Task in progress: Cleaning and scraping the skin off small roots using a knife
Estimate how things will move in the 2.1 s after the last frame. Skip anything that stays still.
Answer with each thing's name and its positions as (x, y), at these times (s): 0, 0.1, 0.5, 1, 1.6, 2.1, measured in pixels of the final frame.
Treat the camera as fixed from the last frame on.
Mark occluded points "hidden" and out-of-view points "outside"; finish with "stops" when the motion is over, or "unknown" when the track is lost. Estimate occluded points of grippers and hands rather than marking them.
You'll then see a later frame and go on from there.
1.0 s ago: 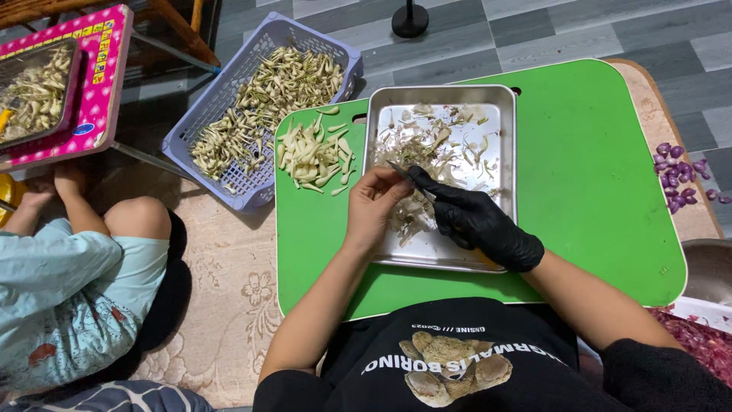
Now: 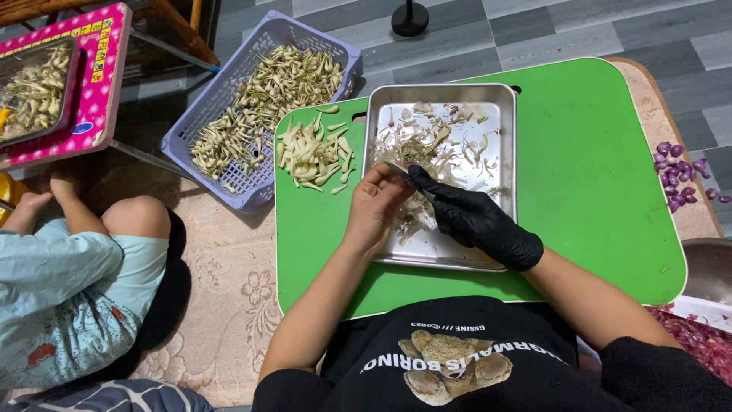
yellow-handled knife: (426, 192) (428, 192) (462, 218) (428, 196) (434, 192) (435, 192)

